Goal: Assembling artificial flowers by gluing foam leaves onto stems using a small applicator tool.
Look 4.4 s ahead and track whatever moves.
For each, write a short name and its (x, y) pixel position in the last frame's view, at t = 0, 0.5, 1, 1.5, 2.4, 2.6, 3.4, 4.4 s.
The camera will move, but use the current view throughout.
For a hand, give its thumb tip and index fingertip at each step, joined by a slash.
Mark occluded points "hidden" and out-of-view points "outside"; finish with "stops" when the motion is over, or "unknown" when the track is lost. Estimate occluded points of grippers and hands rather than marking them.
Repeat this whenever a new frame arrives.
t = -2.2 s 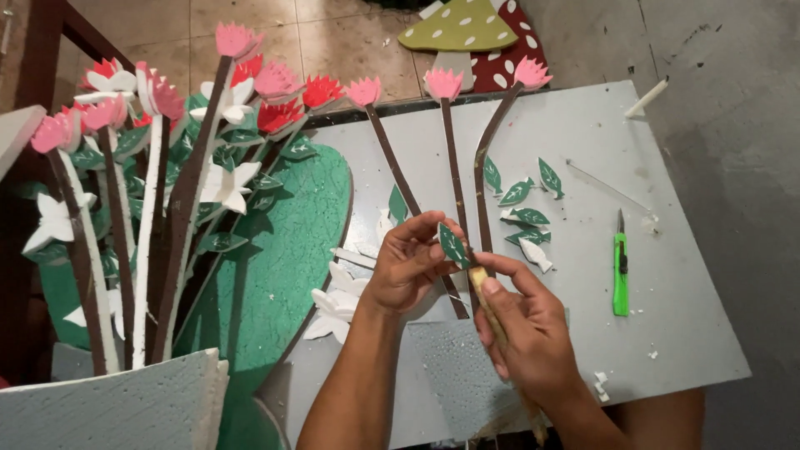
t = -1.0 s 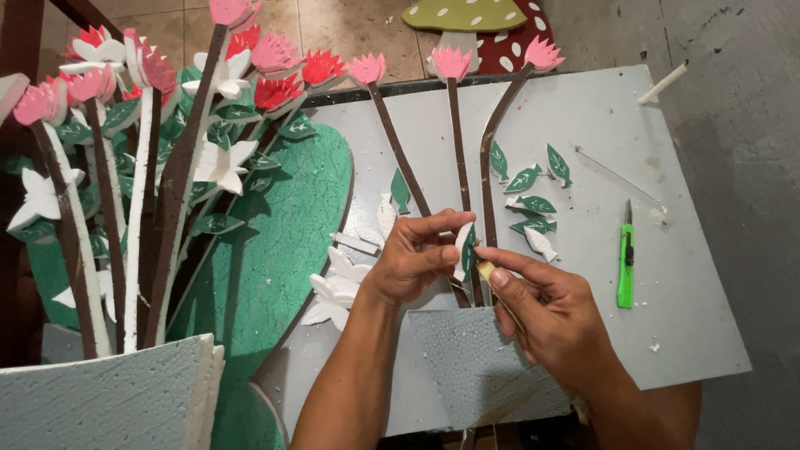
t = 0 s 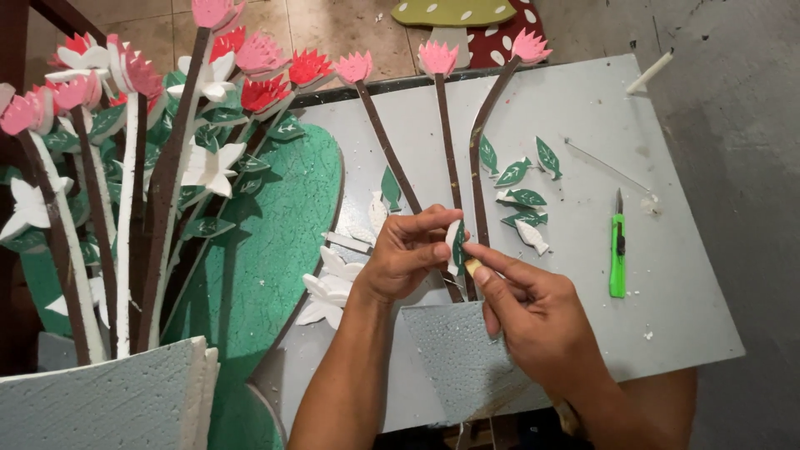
green foam leaf: (455, 246) (447, 239) (433, 227) (431, 231) (442, 237) (443, 237) (441, 234) (445, 240)
wooden-handled craft tool: (516, 337) (499, 346) (497, 334) (490, 326) (514, 329) (528, 333) (497, 333) (504, 343)
left hand: (448, 250)/(460, 215) (437, 244)/(447, 204) (421, 234)/(419, 197) (424, 238)/(423, 203) (431, 245)/(435, 209) (431, 243)/(433, 206) (431, 241)/(431, 210) (436, 245)/(435, 214)
right hand: (481, 276)/(464, 244) (456, 303)/(444, 240) (473, 270)/(452, 242) (464, 262)/(441, 236) (471, 267)/(447, 247) (494, 269)/(466, 244) (474, 270)/(454, 244) (476, 275)/(456, 249)

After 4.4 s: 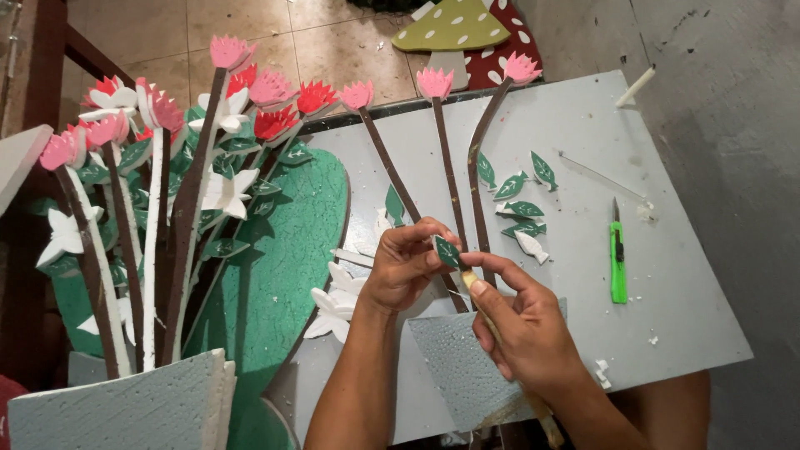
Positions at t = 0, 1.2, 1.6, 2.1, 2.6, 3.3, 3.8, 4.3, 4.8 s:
wooden-handled craft tool: (505, 349) (518, 352) (527, 353) (525, 348) (518, 352) (531, 349) (519, 344) stops
left hand: (438, 258)/(435, 229) (441, 263)/(443, 234) (442, 261)/(442, 231) (443, 263)/(447, 230) (444, 263)/(449, 230) (442, 256)/(447, 219) (443, 254)/(450, 218) (444, 257)/(454, 222) (446, 259)/(455, 226)
right hand: (475, 284)/(457, 261) (484, 287)/(460, 267) (492, 292)/(466, 261) (492, 287)/(465, 264) (488, 288)/(463, 262) (506, 287)/(479, 247) (476, 301)/(463, 271) stops

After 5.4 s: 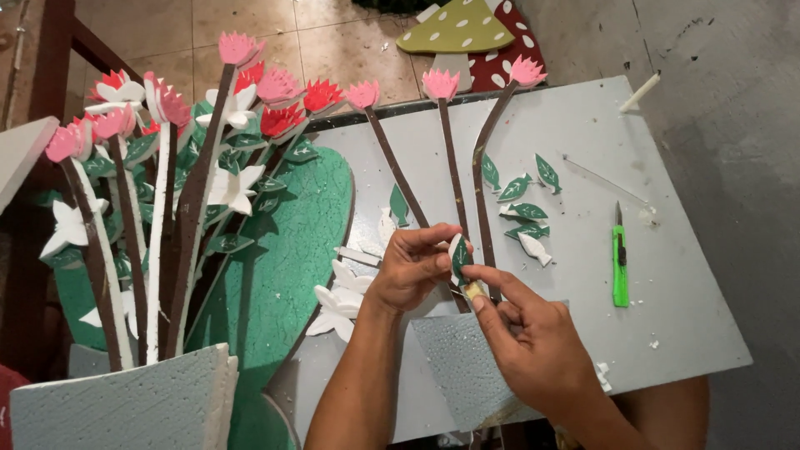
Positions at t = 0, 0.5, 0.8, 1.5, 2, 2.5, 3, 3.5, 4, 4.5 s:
right hand: (476, 304)/(459, 275) (482, 300)/(459, 273) (481, 295)/(460, 275) stops

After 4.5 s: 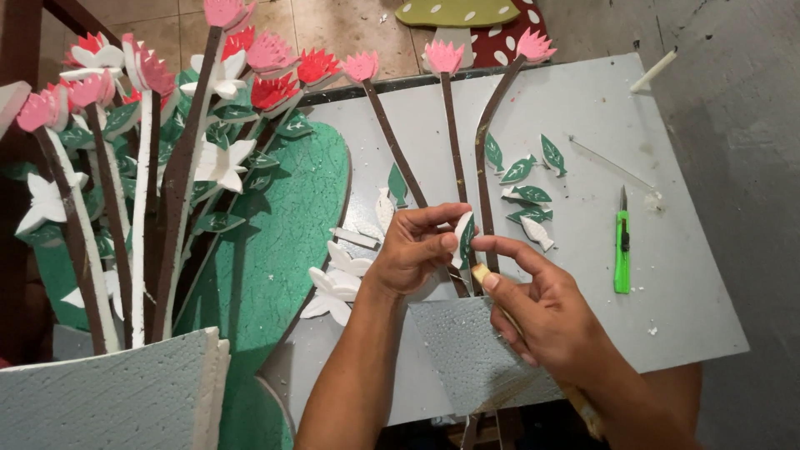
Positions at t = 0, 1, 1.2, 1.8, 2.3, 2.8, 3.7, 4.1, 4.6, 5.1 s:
green foam leaf: (464, 240) (460, 230) (464, 221) (463, 227) (462, 232) (460, 231) (443, 209) (450, 207) (461, 206) (459, 202)
wooden-handled craft tool: (531, 345) (549, 316) (526, 321) (526, 311) (530, 314) (535, 315) (480, 313) (519, 287) (584, 229) (522, 224)
left hand: (455, 241)/(466, 210) (452, 233)/(460, 199) (457, 224)/(463, 192) (456, 227)/(468, 197) (456, 231)/(470, 200) (456, 235)/(468, 203) (437, 216)/(434, 176) (450, 214)/(443, 181) (456, 214)/(457, 176) (455, 211)/(456, 179)
right hand: (487, 279)/(467, 247) (506, 258)/(492, 233) (486, 269)/(470, 239) (488, 256)/(468, 241) (488, 261)/(467, 244) (486, 265)/(468, 242) (442, 303)/(437, 244) (478, 278)/(472, 230) (543, 180)/(547, 145) (465, 194)/(473, 151)

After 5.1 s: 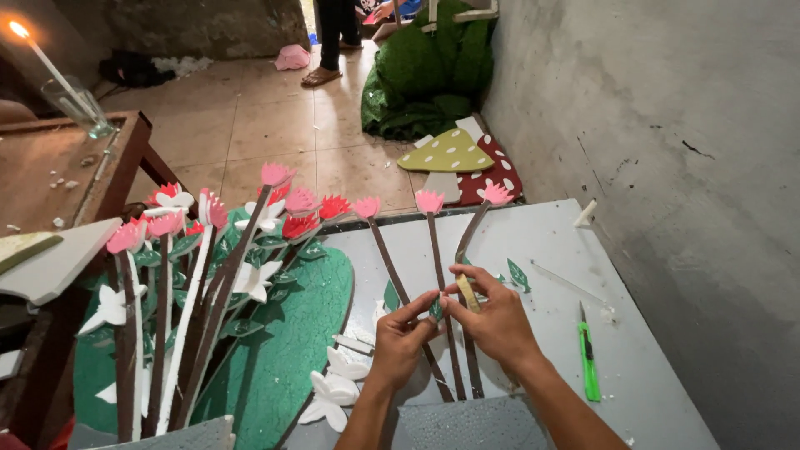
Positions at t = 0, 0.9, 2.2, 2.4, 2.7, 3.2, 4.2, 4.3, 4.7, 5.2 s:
green foam leaf: (436, 309) (533, 313) (526, 314) stops
green foam leaf: (510, 337) (510, 337) (445, 326) (436, 326) (429, 324) (431, 320) (429, 325) (428, 326) (431, 329) (434, 332)
wooden-handled craft tool: (488, 328) (578, 322) (499, 361) (496, 365) (492, 363) (474, 387) (468, 395) (469, 395) (471, 398) (476, 403)
left hand: (436, 317)/(437, 291) (429, 308)/(433, 291) (439, 325)/(443, 309) (430, 325)/(432, 302) (424, 320)/(433, 300) (419, 321)/(422, 302) (425, 331)/(428, 310) (425, 331)/(428, 311) (426, 334)/(428, 315) (426, 336)/(432, 317)
right hand: (441, 302)/(446, 269) (538, 296)/(538, 273) (451, 335)/(446, 299) (446, 332)/(443, 297) (462, 315)/(455, 284) (456, 347)/(440, 319) (444, 357)/(433, 323) (444, 358)/(433, 324) (445, 360)/(436, 326) (448, 367)/(440, 324)

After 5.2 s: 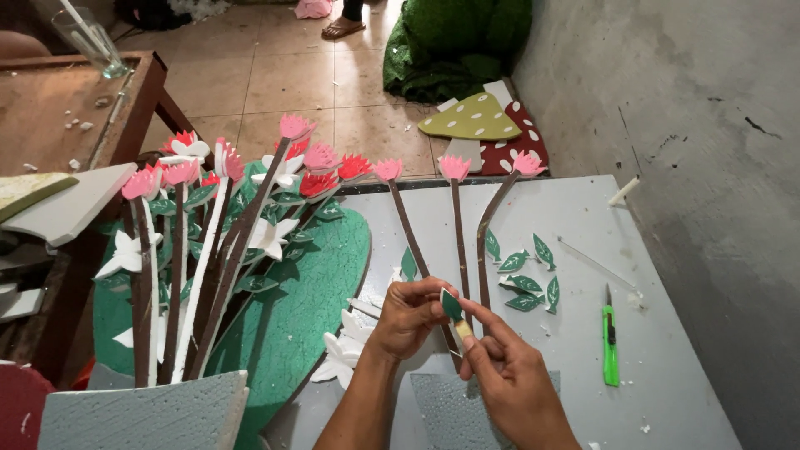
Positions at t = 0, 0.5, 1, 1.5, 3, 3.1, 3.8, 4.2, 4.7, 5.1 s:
right hand: (465, 342)/(459, 297) (473, 349)/(463, 297) (474, 355)/(470, 307) (458, 343)/(454, 302) (473, 351)/(465, 302) (480, 355)/(473, 307) (478, 316)/(460, 311) (477, 315)/(460, 309) stops

